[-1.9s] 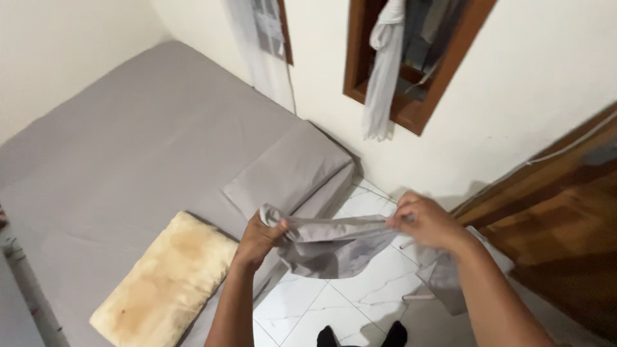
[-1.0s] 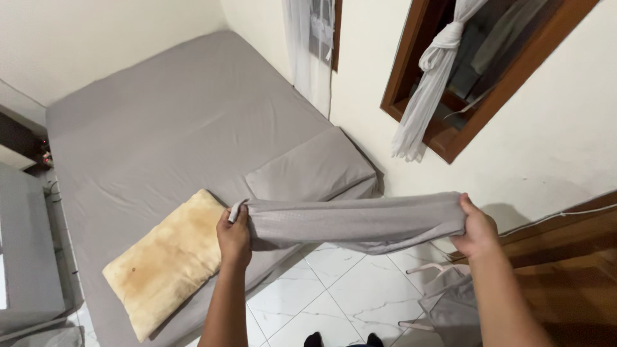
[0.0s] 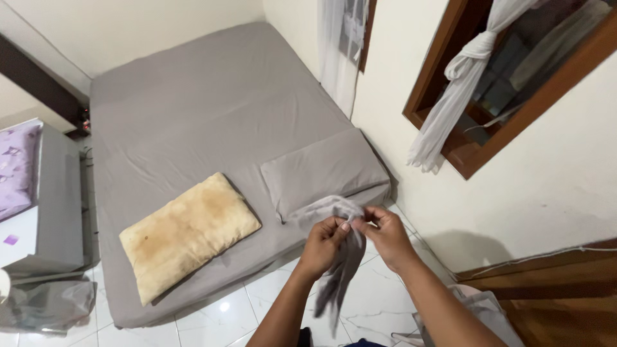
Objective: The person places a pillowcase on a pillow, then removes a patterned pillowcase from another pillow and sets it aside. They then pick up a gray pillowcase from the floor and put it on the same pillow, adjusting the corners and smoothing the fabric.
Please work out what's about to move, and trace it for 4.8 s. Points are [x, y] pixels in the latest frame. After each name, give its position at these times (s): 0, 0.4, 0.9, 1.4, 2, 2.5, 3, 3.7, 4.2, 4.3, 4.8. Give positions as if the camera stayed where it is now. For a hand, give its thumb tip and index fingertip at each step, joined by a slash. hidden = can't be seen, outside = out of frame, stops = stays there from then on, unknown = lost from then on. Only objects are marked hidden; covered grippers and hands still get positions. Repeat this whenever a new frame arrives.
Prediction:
gray pillowcase: [345, 246] [328, 235] [324, 235] [314, 233] [197, 291] [152, 243] [158, 219] [81, 231] [39, 249] [56, 247] [116, 249]
left hand: [347, 224]/[351, 232] [314, 221]/[308, 222] [224, 215]/[227, 204] [229, 226]/[235, 221] [197, 258]/[196, 244] [63, 284]/[59, 269] [82, 266]/[85, 252] outside outside outside [151, 243]/[151, 234]
right hand: [355, 222]/[352, 215] [353, 222]/[352, 213] [440, 186]/[435, 176] [369, 210]/[377, 187] [223, 237]/[217, 233] [210, 171]/[206, 171] [222, 153]/[218, 152] [185, 185]/[179, 186] [144, 274]/[139, 271] [148, 282]/[143, 280] [171, 267]/[176, 253]

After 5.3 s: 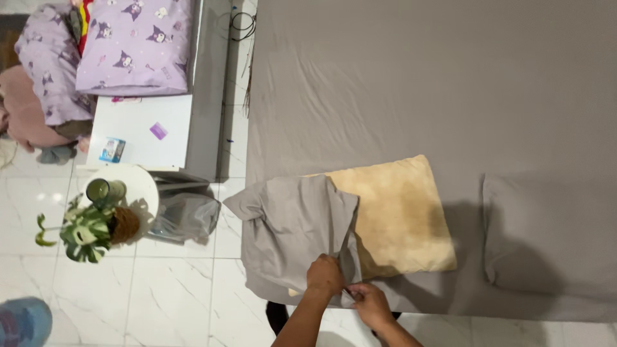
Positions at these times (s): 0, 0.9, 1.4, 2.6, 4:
gray pillowcase: [294, 231] [244, 275] [227, 289] [272, 273] [272, 266]
stained yellow pillow: [381, 222] [381, 222] [381, 222] [381, 222] [373, 242]
left hand: [339, 277]/[335, 270] [198, 224]/[200, 210] [172, 266]/[180, 255] [282, 226]/[286, 219] [287, 199]/[286, 199]
right hand: [355, 297]/[349, 289] outside/[297, 317] [289, 344]/[287, 318] [315, 314]/[315, 311] [324, 303]/[323, 298]

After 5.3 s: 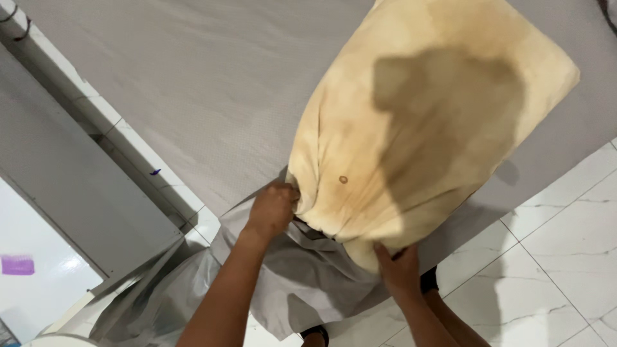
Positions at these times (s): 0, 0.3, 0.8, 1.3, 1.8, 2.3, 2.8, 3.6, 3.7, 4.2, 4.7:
gray pillowcase: [308, 275] [310, 276] [318, 277] [290, 259] [294, 258] [324, 271] [324, 275] [316, 283] [311, 287] [313, 288] [337, 287]
stained yellow pillow: [424, 120] [419, 125] [415, 123] [396, 117] [400, 114] [411, 119] [398, 118] [356, 124] [352, 124] [350, 129] [379, 131]
left hand: [285, 203]/[294, 200] [302, 179]/[284, 189] [308, 191]/[280, 161] [363, 264]/[367, 254] [378, 234]/[370, 229] [277, 221]/[273, 211] [264, 221]/[264, 214] [258, 231]/[267, 220] [251, 227]/[263, 214] [262, 210]/[272, 202] [295, 212]/[303, 214]
right hand: [376, 245]/[395, 229] [378, 253]/[390, 242] [414, 261]/[412, 253] [387, 263]/[383, 258] [403, 236]/[402, 238] [426, 231]/[415, 229] [426, 224]/[426, 217] [282, 185]/[249, 171] [295, 190]/[268, 186] [302, 222]/[298, 226] [349, 243]/[333, 242]

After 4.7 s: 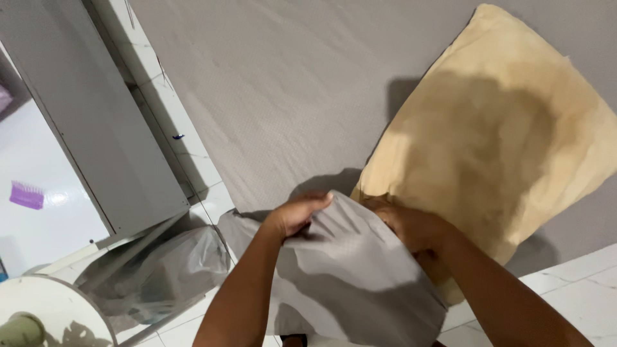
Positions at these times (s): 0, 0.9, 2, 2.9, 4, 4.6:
gray pillowcase: [347, 280] [334, 272] [334, 271] [363, 308] hidden hidden
stained yellow pillow: [487, 149] [469, 161] [458, 167] [528, 155] hidden hidden
left hand: [330, 197]/[332, 201] [323, 204]/[315, 170] [333, 200]/[322, 198] [444, 260]/[413, 253] unknown
right hand: [379, 244]/[362, 237] [433, 226]/[434, 218] [419, 294]/[416, 292] [480, 253]/[488, 206] unknown

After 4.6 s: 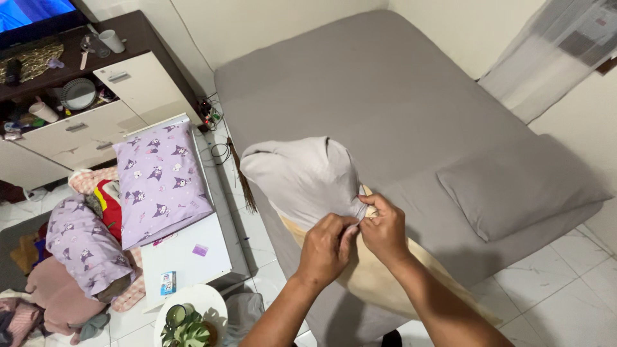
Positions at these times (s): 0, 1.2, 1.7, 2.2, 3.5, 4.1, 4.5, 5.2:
gray pillowcase: [304, 180] [374, 160] [328, 192] [326, 193] [320, 176] [261, 164] [308, 177] [309, 181]
stained yellow pillow: [376, 270] [377, 248] [266, 290] [331, 278] [365, 279] [389, 276] [381, 283] [369, 275]
left hand: [353, 230]/[353, 222] [288, 177]/[293, 171] [352, 213]/[336, 196] [344, 231]/[340, 195] [351, 216]/[341, 207] [274, 141]/[267, 112] [315, 223]/[314, 214] [331, 238]/[328, 227]
right hand: [366, 215]/[361, 200] [470, 192]/[468, 183] [332, 229]/[342, 202] [348, 211]/[352, 200] [388, 218]/[379, 203] [400, 221]/[392, 215] [375, 223]/[377, 213] [371, 204]/[374, 187]

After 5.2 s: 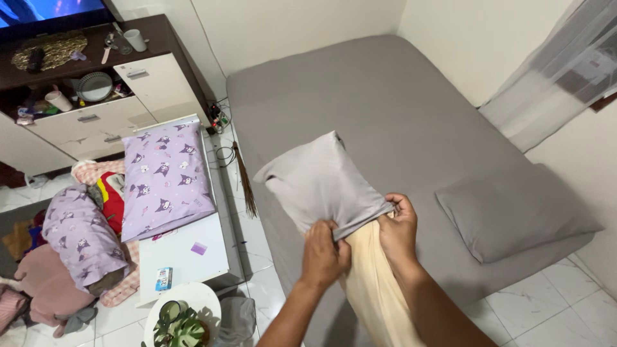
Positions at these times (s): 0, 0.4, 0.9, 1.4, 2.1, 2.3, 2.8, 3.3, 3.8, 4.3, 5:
gray pillowcase: [323, 185] [329, 179] [339, 165] [303, 192] [287, 228] [301, 187] [325, 161] [321, 161] [316, 167] [289, 188] [308, 215]
stained yellow pillow: [374, 280] [357, 285] [372, 287] [380, 272] [371, 258] [378, 255] [388, 240] [354, 259] [331, 276] [368, 291] [367, 312]
left hand: [340, 240]/[339, 229] [336, 230]/[336, 221] [370, 218]/[366, 222] [337, 213]/[351, 189] [333, 211]/[316, 191] [280, 206]/[264, 195] [288, 240]/[286, 223] [332, 210]/[329, 198] [334, 206]/[314, 201] [327, 221]/[324, 217] [357, 256]/[357, 256]
right hand: [379, 212]/[383, 197] [361, 216]/[370, 212] [392, 182]/[395, 162] [354, 213]/[375, 213] [381, 254]/[381, 239] [395, 231]/[391, 221] [452, 202]/[446, 189] [369, 235]/[380, 206] [343, 250]/[338, 218] [349, 224]/[336, 207] [349, 256]/[358, 249]

